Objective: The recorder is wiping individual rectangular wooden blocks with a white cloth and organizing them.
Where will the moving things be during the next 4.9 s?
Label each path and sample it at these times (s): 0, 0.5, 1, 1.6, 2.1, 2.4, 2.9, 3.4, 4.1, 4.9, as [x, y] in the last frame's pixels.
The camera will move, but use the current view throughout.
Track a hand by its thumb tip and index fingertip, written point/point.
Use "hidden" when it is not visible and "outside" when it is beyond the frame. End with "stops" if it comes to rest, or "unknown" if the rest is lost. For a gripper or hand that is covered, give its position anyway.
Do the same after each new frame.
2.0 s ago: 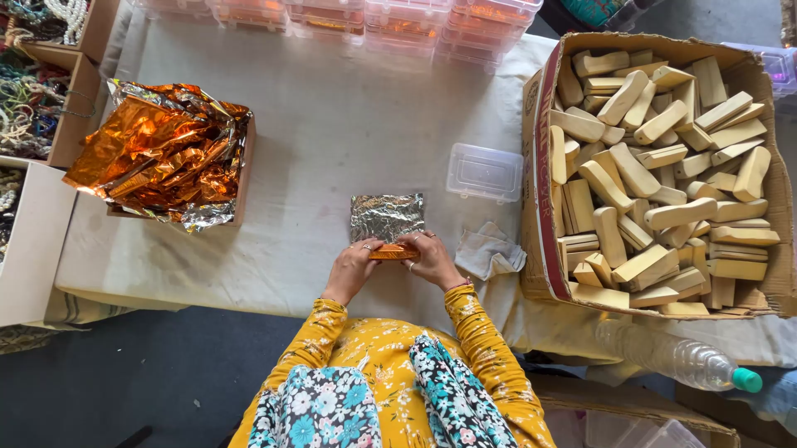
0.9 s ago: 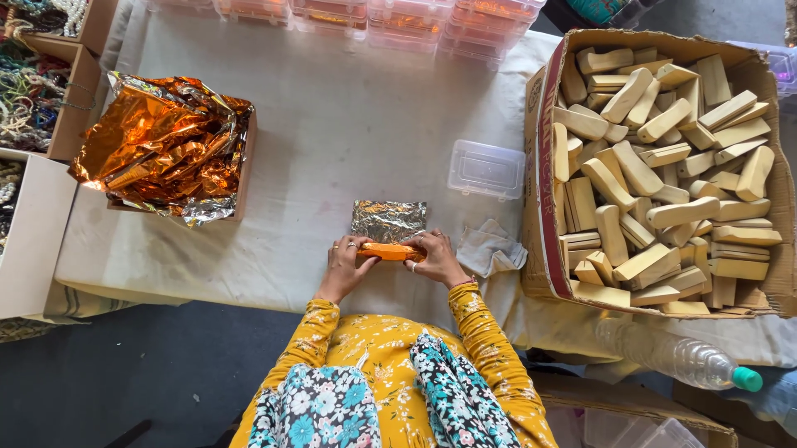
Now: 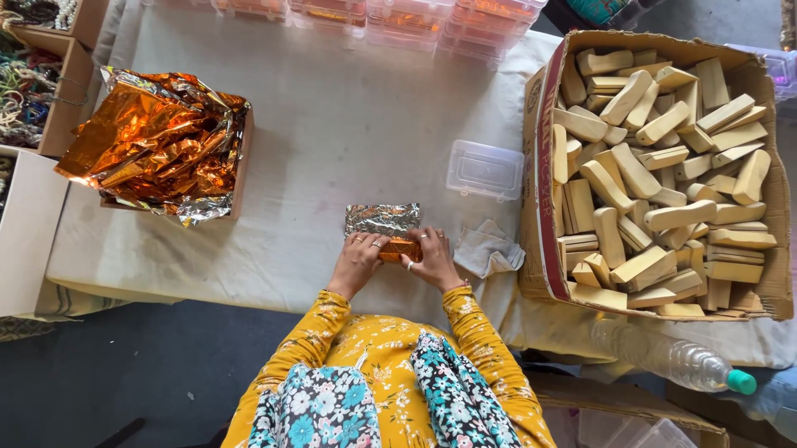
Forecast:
orange foil wrapper packet: [386, 231] [385, 231] [388, 245] [386, 244] [389, 244] [386, 248] [383, 243] [388, 247] [393, 252] [408, 252]
left hand: [381, 262]/[388, 238] [369, 237]/[376, 217] [372, 248]/[377, 221] [381, 265]/[376, 240] [383, 260]/[373, 243] [384, 261]/[375, 241] [366, 229]/[368, 222] [364, 235]/[368, 232] [362, 238]/[358, 235] [396, 266]/[400, 242]
right hand: [404, 257]/[409, 233] [390, 261]/[387, 237] [395, 273]/[390, 250] [391, 244]/[393, 220] [408, 235]/[407, 232] [399, 266]/[400, 247] [406, 254]/[405, 244] [407, 251]/[404, 242] [416, 247]/[412, 241] [474, 196]/[493, 169]

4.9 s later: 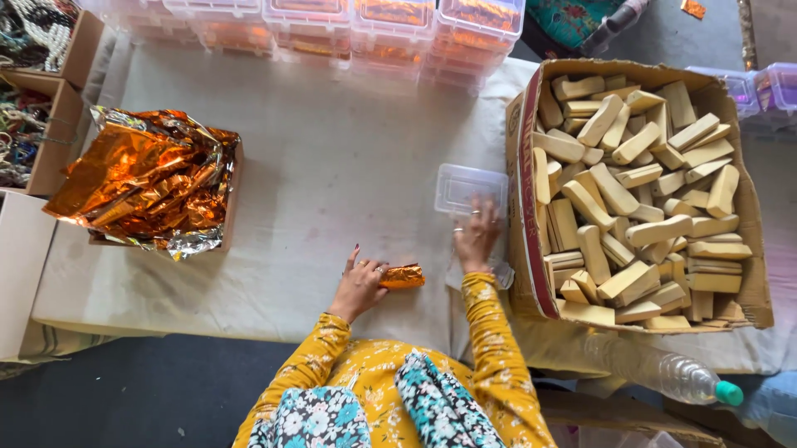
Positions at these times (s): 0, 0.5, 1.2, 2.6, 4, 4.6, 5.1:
orange foil wrapper packet: [396, 276] [398, 264] [400, 236] [385, 236] [395, 235] stops
clear plastic lidded box: [471, 192] [422, 200] [396, 230] [394, 232] [394, 237] stops
left hand: [385, 290]/[388, 266] [387, 280]/[388, 256] [398, 244]/[397, 236] [419, 254]/[424, 239] [384, 274]/[382, 248] [382, 274]/[383, 246] [382, 280]/[365, 246]
right hand: [458, 219]/[474, 193] [435, 226]/[438, 204] [416, 228]/[416, 221] [417, 233]/[416, 223] [414, 267]/[410, 255] stops

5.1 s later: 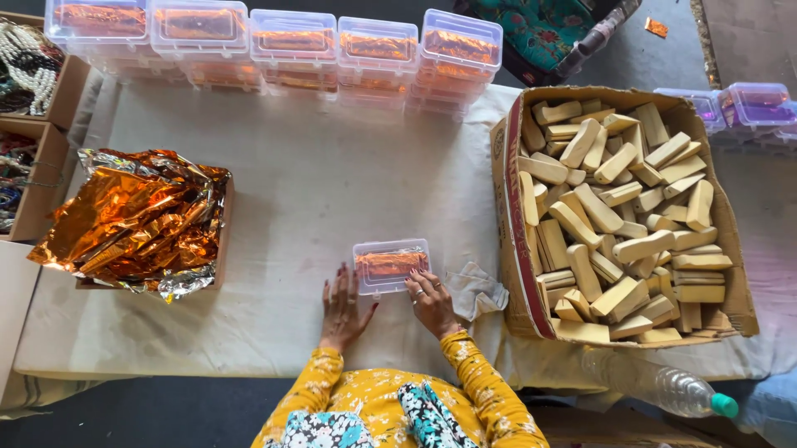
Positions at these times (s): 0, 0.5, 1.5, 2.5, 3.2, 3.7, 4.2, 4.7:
orange foil wrapper packet: [391, 264] [382, 100] [387, 37] stops
clear plastic lidded box: [391, 266] [366, 83] [382, 18] [390, 57] stops
grooved wooden block: hidden hidden hidden hidden hidden hidden [586, 272] [435, 266]
left hand: [378, 307]/[360, 274] [366, 307]/[342, 277] [369, 321]/[350, 277] [369, 304]/[352, 275] [367, 304]/[352, 277] [369, 305]/[352, 279] [404, 287]/[401, 267] [378, 272]/[376, 273]
right hand: [411, 287]/[408, 280] [406, 130]/[402, 117] [407, 94]/[410, 54] [601, 259]/[622, 253] [551, 290]/[569, 274] [554, 306]/[571, 276] [561, 288]/[576, 267] [448, 265]/[436, 266]

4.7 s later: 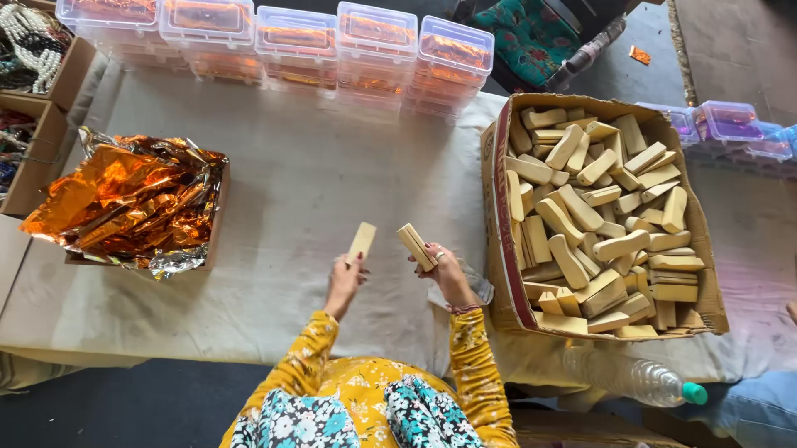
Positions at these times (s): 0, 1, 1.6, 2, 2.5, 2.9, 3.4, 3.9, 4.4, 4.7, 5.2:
white cloth: [474, 289] [455, 281] [444, 268] [408, 238] [409, 244] [421, 245] [416, 252] [392, 232] [383, 240] [378, 234] [404, 222]
plain wooden block: [361, 243] [342, 248] stops
grooved wooden block: [416, 246] [413, 265] [413, 265] [413, 265] [413, 265] [413, 265] [407, 255] [392, 259] [384, 264] [386, 258] [389, 245]
right hand: [429, 244]/[417, 247] [441, 279]/[462, 261] [461, 259]/[461, 256] [411, 270]/[416, 257] [414, 271]/[418, 260] [424, 256]/[436, 243] [415, 267]/[419, 257] [408, 246]/[393, 238] [394, 248]/[396, 228] [391, 252]/[390, 221] [407, 234]/[398, 220]

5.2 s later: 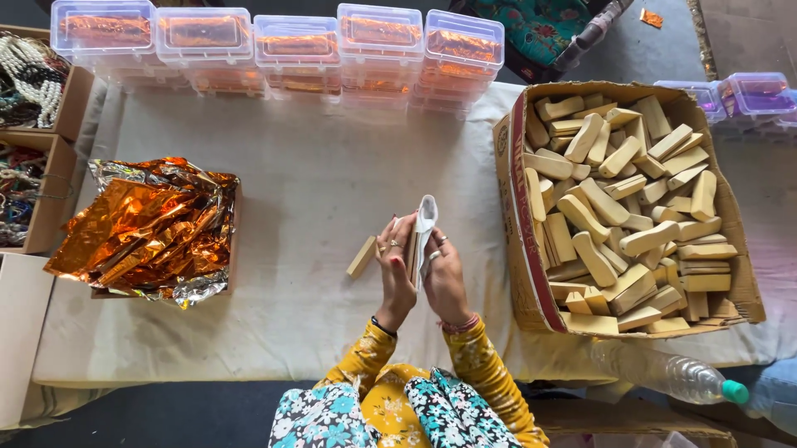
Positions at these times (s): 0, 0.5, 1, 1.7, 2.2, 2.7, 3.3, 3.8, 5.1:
white cloth: [425, 227] [418, 241] [411, 246] [430, 251] [398, 263] [387, 260] [407, 247] [428, 243] [401, 262]
grooved wooden block: [412, 253] [407, 236] [404, 238] [413, 246] [403, 232] [389, 237] [374, 243] [399, 249] [400, 238]
left hand: [396, 256]/[414, 216] [404, 262]/[391, 201] [391, 261]/[371, 202] [389, 258]/[401, 208] [361, 229]/[396, 202] [395, 246]/[395, 211] [381, 232]/[361, 218] [415, 250]/[395, 219] [384, 239]/[407, 225]
right hand: [428, 238]/[417, 224] [421, 249]/[413, 240] [410, 261]/[404, 248] [423, 254]/[406, 236] [403, 263]/[401, 242] [396, 262]/[393, 223] [436, 257]/[433, 251] [450, 249]/[448, 240] [408, 257]/[409, 253]

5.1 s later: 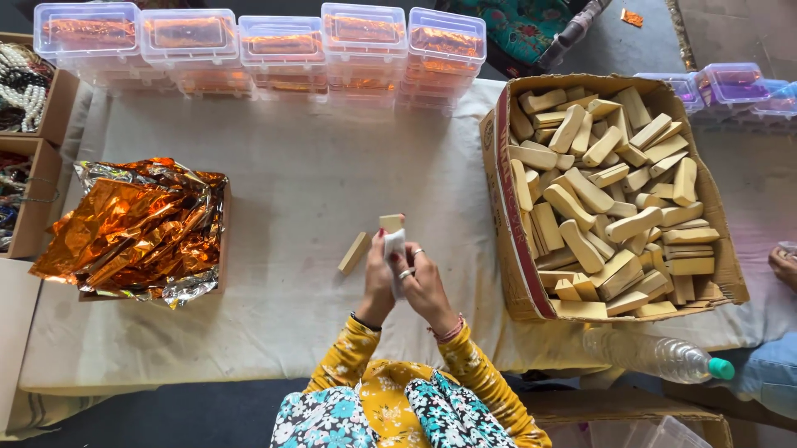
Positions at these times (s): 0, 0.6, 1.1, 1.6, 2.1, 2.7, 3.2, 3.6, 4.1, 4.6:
white cloth: [395, 255] [423, 241] [406, 240] [432, 231] [431, 241] [431, 250] [413, 252] [408, 240] [413, 240] [422, 231]
grooved wooden block: [392, 231] [417, 247] [411, 251] [435, 242] [435, 249] [440, 259] [435, 249] [433, 239] [430, 249] [425, 252]
left hand: [377, 233]/[400, 218] [414, 242]/[418, 218] [379, 242]/[370, 218] [424, 262]/[407, 256] [432, 266]/[402, 255] [443, 275]/[415, 269] [441, 272]/[420, 281] [432, 266]/[424, 279] [414, 271]/[407, 278] [421, 271]/[406, 262]
right hand: [401, 250]/[403, 246] [427, 234]/[406, 235] [430, 249]/[409, 234] [461, 231]/[440, 221] [464, 242]/[442, 229] [465, 245]/[431, 239] [451, 254]/[430, 244] [446, 247]/[430, 237] [446, 227]/[424, 225] [452, 232]/[435, 230]

